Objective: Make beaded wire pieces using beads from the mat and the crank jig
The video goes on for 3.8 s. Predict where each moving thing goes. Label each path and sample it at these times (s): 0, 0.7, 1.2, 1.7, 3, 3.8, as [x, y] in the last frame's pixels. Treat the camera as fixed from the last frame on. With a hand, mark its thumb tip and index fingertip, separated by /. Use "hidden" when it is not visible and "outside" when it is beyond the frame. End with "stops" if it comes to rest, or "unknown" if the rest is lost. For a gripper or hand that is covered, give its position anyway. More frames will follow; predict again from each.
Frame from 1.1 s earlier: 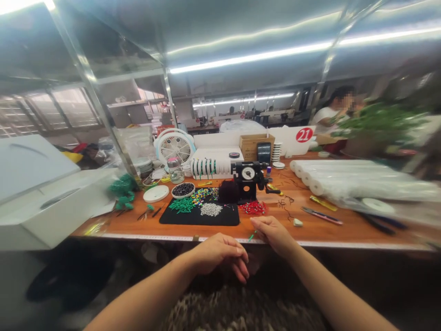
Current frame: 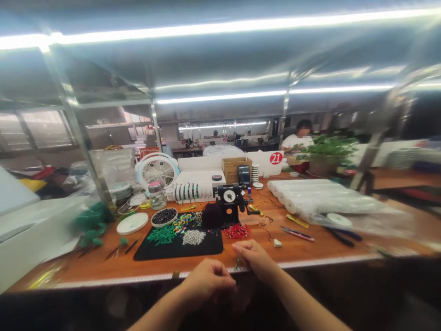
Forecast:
thin wire with green beads: [238, 263] [239, 262] [240, 265] hidden hidden [235, 254]
left hand: [234, 283]/[230, 286] [238, 284]/[233, 287] [246, 270]/[239, 272] [245, 274]/[245, 271] [245, 268]/[244, 279] [235, 289]/[238, 295]
right hand: [233, 245]/[247, 258] [234, 245]/[247, 257] [234, 248]/[246, 263] [230, 253]/[243, 265] [230, 255]/[231, 269] [236, 245]/[235, 258]

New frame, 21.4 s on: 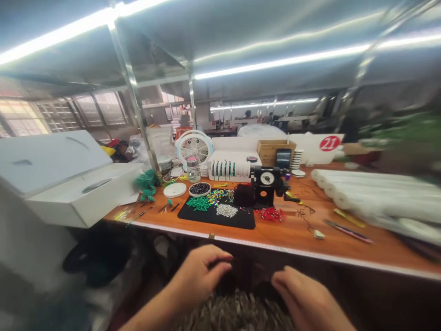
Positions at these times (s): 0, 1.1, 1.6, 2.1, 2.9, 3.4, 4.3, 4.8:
thin wire with green beads: hidden hidden hidden [250, 252] [247, 252] [249, 254] [277, 233] [289, 225]
red-handled thread snips: [349, 232] [349, 232] [335, 213] [259, 254] [255, 256] [255, 257] [364, 225] [364, 225]
right hand: [280, 285]/[276, 290] [272, 255]/[270, 261] [347, 218]/[340, 220] [259, 260]/[266, 285] [253, 260]/[262, 285] [258, 255]/[257, 283] [305, 223]/[307, 213] [326, 222]/[325, 228]

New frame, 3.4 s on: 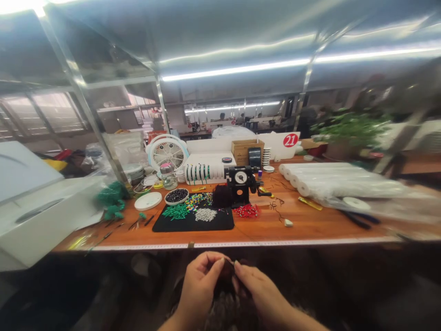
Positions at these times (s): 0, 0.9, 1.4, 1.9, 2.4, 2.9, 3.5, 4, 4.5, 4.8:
thin wire with green beads: [227, 262] [254, 234] [264, 223] [253, 232] [236, 233] [243, 228] [249, 218] [248, 220] [245, 223] [245, 224]
red-handled thread snips: [234, 264] [321, 212] stops
left hand: [226, 260]/[227, 263] [235, 252]/[233, 254] [237, 229]/[243, 236] [247, 236]/[248, 242] [241, 226]/[238, 228] [248, 226]/[244, 226] [219, 191]/[216, 192] [218, 187]/[216, 189] [214, 186]/[214, 193] [214, 192]/[212, 198]
right hand: [237, 261]/[239, 291] [277, 219]/[278, 209] [294, 214]/[293, 219] [275, 209]/[276, 208] [237, 238]/[238, 241] [242, 234]/[237, 235] [249, 217]/[251, 224] [248, 220]/[250, 226] [245, 224]/[249, 229] [246, 224]/[250, 230]

